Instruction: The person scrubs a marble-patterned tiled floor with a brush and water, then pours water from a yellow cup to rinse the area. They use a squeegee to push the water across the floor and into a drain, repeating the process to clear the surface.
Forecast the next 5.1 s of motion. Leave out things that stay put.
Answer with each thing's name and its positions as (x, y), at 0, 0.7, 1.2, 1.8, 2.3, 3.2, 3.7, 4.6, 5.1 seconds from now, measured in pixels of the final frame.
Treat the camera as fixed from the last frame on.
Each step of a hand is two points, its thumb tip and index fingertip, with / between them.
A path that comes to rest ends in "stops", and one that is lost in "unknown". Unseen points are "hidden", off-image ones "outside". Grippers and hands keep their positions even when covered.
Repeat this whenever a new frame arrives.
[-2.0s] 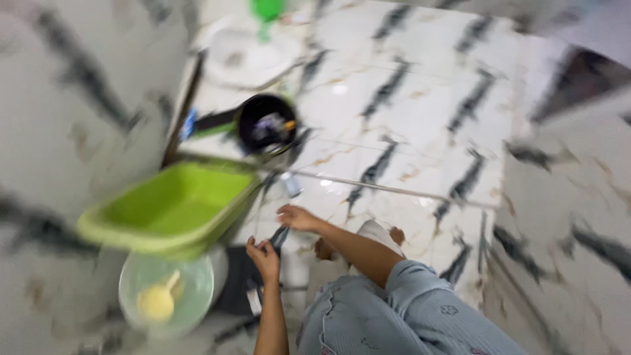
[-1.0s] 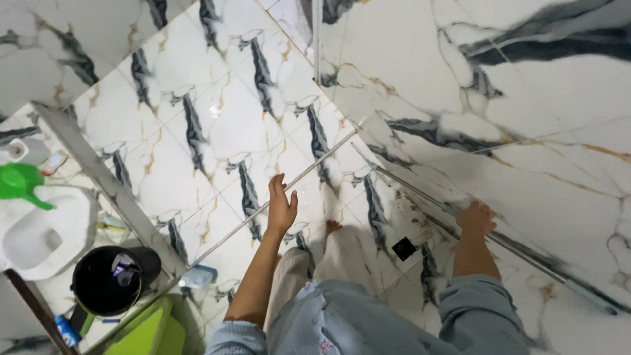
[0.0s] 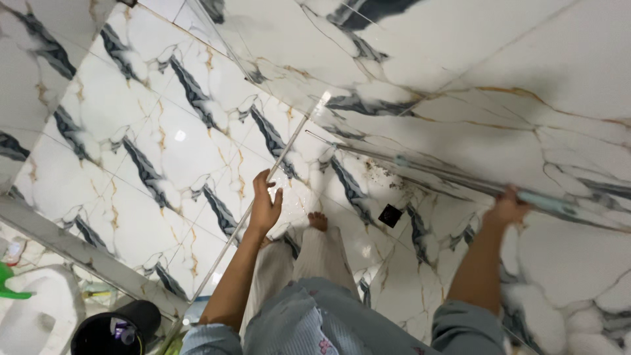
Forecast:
long-handled grey floor squeegee: (439, 173) (294, 132) (172, 174) (123, 81) (111, 31) outside (63, 5) outside (97, 62)
left hand: (280, 189)/(267, 169) (291, 128)/(280, 117) (34, 212)/(57, 222) outside/(1, 78) outside outside outside outside outside
right hand: (524, 183)/(527, 186) (290, 144)/(293, 124) (186, 155)/(194, 152) (132, 65)/(137, 66) (113, 14)/(124, 15) outside (74, 5)/(82, 7) outside (112, 48)/(114, 49)

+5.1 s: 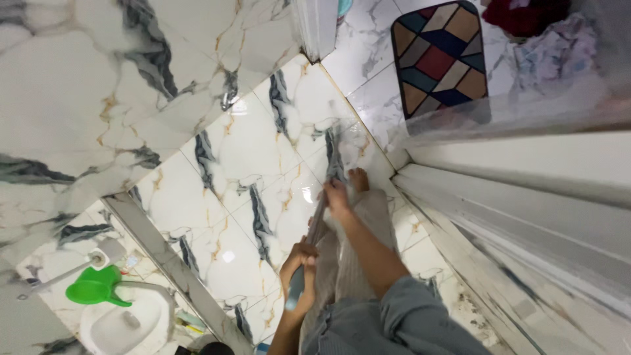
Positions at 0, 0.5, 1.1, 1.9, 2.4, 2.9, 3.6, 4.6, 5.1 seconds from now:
long-handled grey floor squeegee: (319, 212) (358, 210) (336, 227) (310, 219) (298, 149) (321, 108) (310, 117) (283, 226) outside
left hand: (304, 257)/(306, 266) (333, 262)/(332, 271) (326, 288)/(323, 298) (293, 311)/(289, 315) (343, 214)/(326, 210) (368, 171)/(349, 143) (411, 229)/(421, 205) (298, 276)/(305, 281) outside
right hand: (325, 182)/(325, 182) (361, 189)/(366, 180) (337, 203)/(338, 200) (310, 205)/(317, 195) (298, 145)/(302, 142) (305, 103)/(305, 112) (300, 116)/(304, 119) (290, 206)/(290, 209) (361, 323)/(366, 328)

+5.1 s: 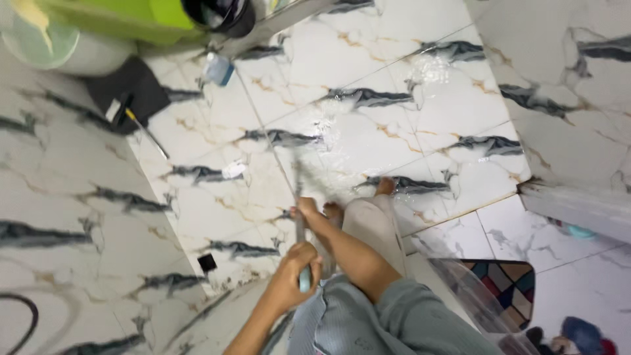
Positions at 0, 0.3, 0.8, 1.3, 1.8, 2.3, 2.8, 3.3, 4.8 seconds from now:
long-handled grey floor squeegee: (300, 217) (266, 215) (453, 121) (474, 101) (334, 181) (315, 184) (478, 56) (447, 75) (470, 8)
left hand: (317, 264)/(309, 270) (273, 286)/(265, 288) (444, 148)/(441, 144) (466, 124)/(464, 122) (330, 220)/(325, 213) (324, 243)/(317, 235) (479, 65)/(478, 62) (444, 88)/(443, 90) (476, 25)/(475, 21)
right hand: (295, 199)/(290, 203) (270, 200)/(269, 202) (437, 117)/(438, 117) (447, 114)/(451, 113) (324, 178)/(330, 178) (309, 185)/(306, 194) (457, 65)/(454, 71) (425, 91)/(422, 94) (450, 29)/(446, 35)

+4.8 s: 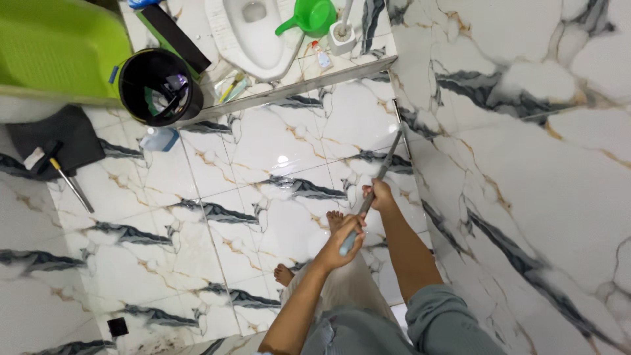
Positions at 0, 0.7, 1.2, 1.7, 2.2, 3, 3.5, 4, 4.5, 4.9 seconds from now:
long-handled grey floor squeegee: (376, 185) (232, 258) (217, 263) (360, 143) (306, 148) (169, 243) (336, 167) (323, 187) (160, 283) (200, 236)
left hand: (358, 236)/(356, 235) (207, 344)/(202, 330) outside (338, 177)/(333, 184) (269, 174)/(271, 183) (102, 317)/(101, 326) (296, 186)/(293, 195) (284, 212)/(280, 222) (120, 324)/(128, 328) (124, 308)/(128, 320)
right hand: (370, 176)/(367, 179) (240, 248)/(238, 252) (235, 234)/(232, 241) (359, 134)/(355, 139) (306, 150)/(306, 152) (196, 230)/(196, 235) (345, 162)/(342, 167) (318, 178)/(316, 180) (175, 271)/(179, 273) (223, 224)/(222, 227)

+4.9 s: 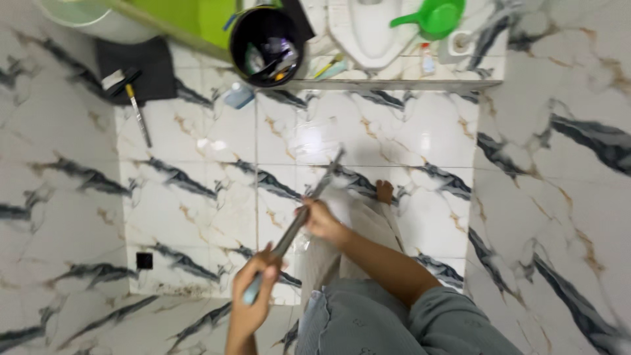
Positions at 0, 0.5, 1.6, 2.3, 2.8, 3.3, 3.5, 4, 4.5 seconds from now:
long-handled grey floor squeegee: (306, 209) (467, 146) (391, 155) (289, 179) (234, 203) (336, 185) (290, 209) (245, 229) (289, 182)
left hand: (273, 265)/(271, 278) (466, 160)/(459, 168) (430, 185)/(422, 196) (235, 209)/(252, 222) (216, 242)/(225, 260) (292, 208)/(297, 213) (243, 242)/(253, 243) (219, 263)/(221, 272) (236, 208)/(241, 214)
right hand: (305, 199)/(303, 203) (453, 140)/(445, 144) (370, 154)/(366, 157) (287, 170)/(287, 173) (242, 196)/(241, 204) (337, 176)/(334, 179) (296, 198)/(296, 199) (248, 223)/(250, 225) (304, 171)/(299, 176)

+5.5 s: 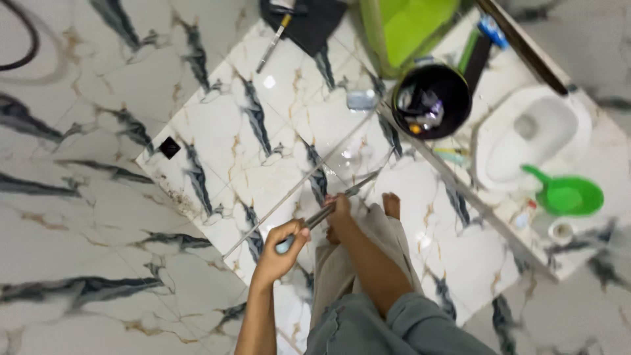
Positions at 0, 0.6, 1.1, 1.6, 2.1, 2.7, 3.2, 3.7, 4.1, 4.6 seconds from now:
long-handled grey floor squeegee: (330, 209) (221, 204) (234, 305) outside (439, 326) (391, 285) (326, 185) (350, 228) (453, 333) (455, 320)
left hand: (307, 232)/(296, 243) (184, 192)/(198, 199) (199, 288)/(215, 297) outside outside (473, 318)/(469, 329) (441, 298)/(437, 310) (483, 312)/(480, 323) (535, 324)/(536, 334) (526, 318)/(526, 325)
right hand: (335, 187)/(331, 193) (314, 285)/(294, 278) outside outside/(352, 350) (434, 322)/(448, 323) (389, 280)/(391, 278) (319, 174)/(326, 170) (356, 213)/(344, 213) (450, 326)/(441, 323) (445, 312)/(438, 312)

